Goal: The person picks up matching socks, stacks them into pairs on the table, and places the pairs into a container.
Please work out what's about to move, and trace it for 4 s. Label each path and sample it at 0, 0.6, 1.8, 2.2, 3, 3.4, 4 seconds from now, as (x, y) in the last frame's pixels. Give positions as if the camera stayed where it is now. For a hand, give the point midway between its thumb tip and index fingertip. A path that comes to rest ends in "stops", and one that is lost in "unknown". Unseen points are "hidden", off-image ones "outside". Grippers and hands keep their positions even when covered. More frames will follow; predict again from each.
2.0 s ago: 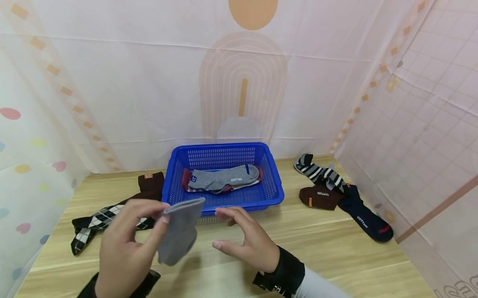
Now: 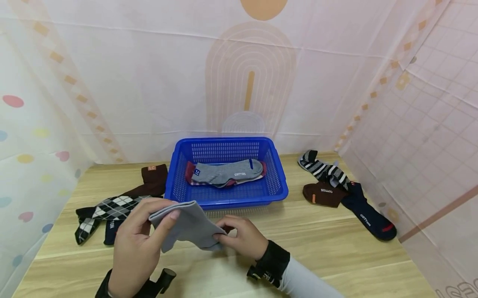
plain gray sock: (191, 228) (187, 228) (209, 243) (217, 249) (217, 250) (219, 251) (222, 250)
left hand: (168, 208) (158, 204) (161, 223) (171, 236) (191, 247) (192, 247) (184, 241)
right hand: (203, 234) (205, 233) (239, 222) (242, 229) (226, 246) (227, 246) (268, 211)

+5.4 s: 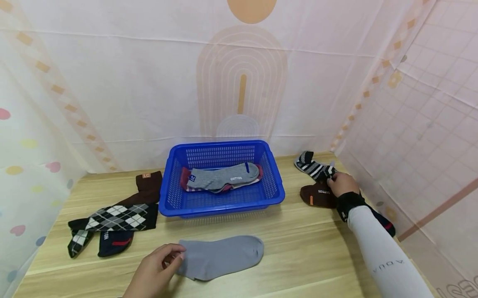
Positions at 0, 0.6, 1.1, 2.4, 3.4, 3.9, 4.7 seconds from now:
plain gray sock: hidden (316, 170) (317, 170) (293, 186) (228, 233) (225, 233) (207, 224)
black and white striped sock: (317, 170) (312, 165) (318, 160) (313, 187) stops
left hand: (175, 251) (174, 250) (174, 248) (192, 226) (216, 219) (212, 217) (183, 206)
right hand: (318, 181) (322, 172) (324, 158) (290, 169) (227, 212) (215, 222) (209, 228)

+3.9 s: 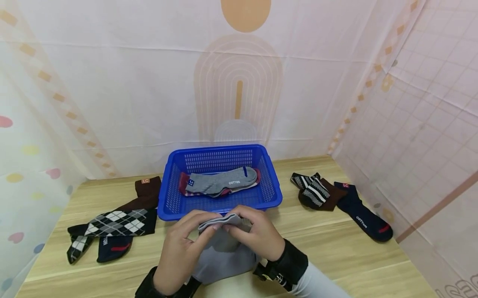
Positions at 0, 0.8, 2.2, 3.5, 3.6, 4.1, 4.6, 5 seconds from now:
plain gray sock: (223, 235) (205, 227) (203, 221) (215, 260) stops
left hand: (210, 220) (181, 209) (152, 213) (168, 257) (167, 257) (175, 245) (174, 252) (173, 251)
right hand: (213, 224) (207, 231) (232, 212) (236, 240) (237, 239) (237, 238) (238, 242) (240, 243)

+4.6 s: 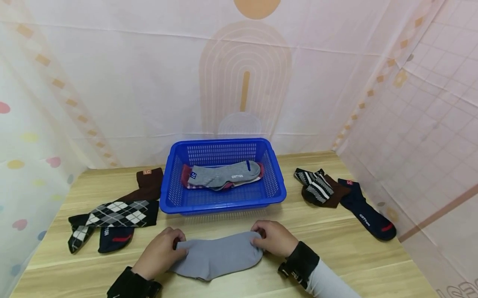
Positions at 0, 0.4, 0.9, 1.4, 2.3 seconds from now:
plain gray sock: hidden hidden (218, 244) (220, 215) hidden
plain gray sock: (218, 256) (218, 256) (218, 244) (219, 216) (224, 160)
left hand: (176, 246) (174, 245) (172, 238) (170, 207) (182, 148)
right hand: (241, 237) (242, 238) (246, 230) (252, 203) (244, 148)

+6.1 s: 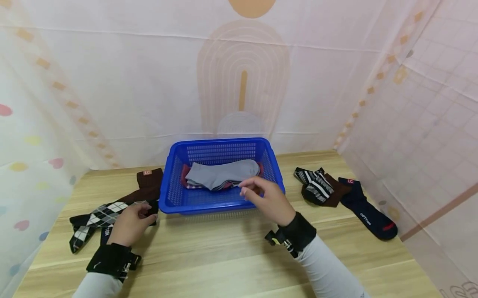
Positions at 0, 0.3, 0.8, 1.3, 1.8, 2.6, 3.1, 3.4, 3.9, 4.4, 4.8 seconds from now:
black and gray argyle sock: (104, 215) (108, 214) (110, 214) (108, 214) (117, 206) (96, 210) (158, 229) (199, 243) (202, 227) (197, 224) (195, 228)
left hand: (144, 210) (145, 214) (143, 214) (138, 215) (115, 195) (72, 180) (139, 196) (184, 208) (179, 200) (167, 200) (149, 200)
right hand: (230, 188) (230, 198) (227, 200) (223, 203) (224, 202) (219, 205) (188, 211) (183, 211) (199, 224) (209, 240) (223, 239)

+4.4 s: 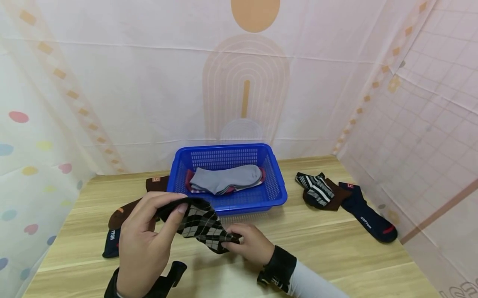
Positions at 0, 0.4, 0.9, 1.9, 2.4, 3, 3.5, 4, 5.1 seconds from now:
black and gray argyle sock: (202, 224) (201, 229) (209, 235) (220, 254) (224, 255) stops
left hand: (176, 200) (157, 201) (150, 215) (164, 239) (180, 241) (186, 247) (181, 239) stops
right hand: (213, 242) (227, 240) (243, 237) (246, 240) (247, 241) (245, 246) (255, 231) (293, 189) (312, 181)

